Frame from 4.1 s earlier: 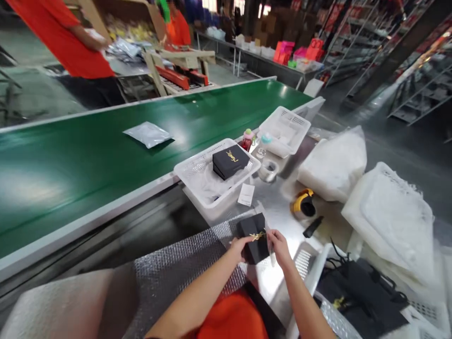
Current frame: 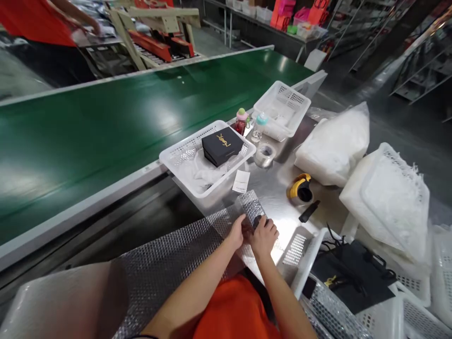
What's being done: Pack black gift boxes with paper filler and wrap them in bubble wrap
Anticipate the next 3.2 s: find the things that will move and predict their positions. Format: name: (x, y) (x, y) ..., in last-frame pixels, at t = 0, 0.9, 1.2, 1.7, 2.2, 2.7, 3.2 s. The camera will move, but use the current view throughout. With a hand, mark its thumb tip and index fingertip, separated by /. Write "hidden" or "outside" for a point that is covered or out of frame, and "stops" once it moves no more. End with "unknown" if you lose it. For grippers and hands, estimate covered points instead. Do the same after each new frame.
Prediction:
black gift box with gold logo: (253, 211) (231, 226) (253, 216) (269, 211) stops
bubble wrap sheet on a roll: (177, 262) (160, 269) (175, 262) (207, 244) (198, 250) (179, 258) (178, 257)
black utility knife: (309, 212) (309, 212) (309, 212) (309, 212) (274, 214) (241, 216) (261, 271)
left hand: (248, 212)/(250, 219) (223, 233)/(222, 238) (246, 224)/(245, 226) (244, 237)/(247, 231) (233, 234)/(237, 218) (228, 234)/(233, 212) (231, 236)/(232, 212)
right hand: (256, 228)/(264, 216) (227, 240)/(229, 233) (249, 228)/(254, 219) (278, 211)/(283, 207) unknown

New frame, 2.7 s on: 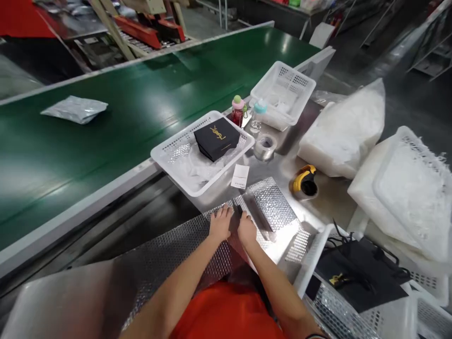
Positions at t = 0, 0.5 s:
black utility knife: (240, 213) (263, 269)
right hand: (244, 221)/(244, 215) (271, 281)/(266, 270)

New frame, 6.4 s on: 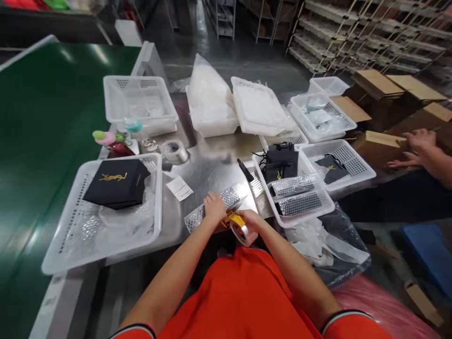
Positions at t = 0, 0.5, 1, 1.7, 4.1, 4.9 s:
black gift box with gold logo: (214, 208) (208, 209) (202, 211) (289, 173) (284, 167) (284, 167)
bubble wrap sheet on a roll: hidden hidden hidden hidden (173, 253) (195, 235)
yellow tape dispenser: hidden (254, 213) (236, 185) stops

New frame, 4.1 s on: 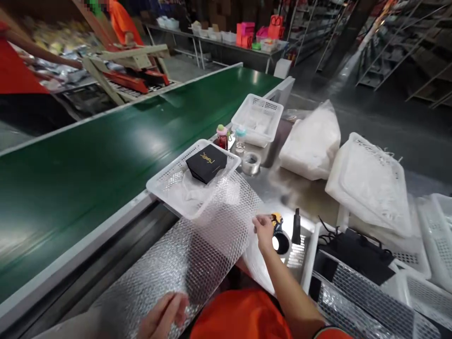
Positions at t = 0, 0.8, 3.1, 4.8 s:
black gift box with gold logo: (207, 161) (207, 161) (213, 141) (239, 236)
bubble wrap sheet on a roll: (189, 252) (213, 245) (177, 273) (180, 276)
left hand: (186, 288)/(188, 286) (220, 251)/(217, 233) (233, 242)/(225, 221) (225, 238)/(223, 238)
right hand: (256, 214)/(257, 217) (270, 237)/(269, 229) (207, 142)/(202, 145) unknown

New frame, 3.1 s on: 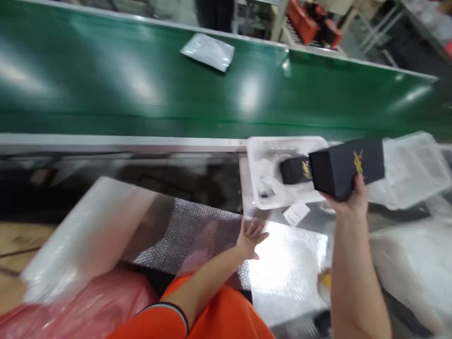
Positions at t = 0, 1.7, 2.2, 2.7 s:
black gift box with gold logo: (347, 167) (263, 254) (275, 246) (271, 249)
bubble wrap sheet on a roll: (212, 240) (219, 256) (219, 256) (211, 260)
left hand: (261, 260)/(268, 235) (263, 257)/(259, 250) (278, 264)/(271, 251) (270, 259)/(264, 251)

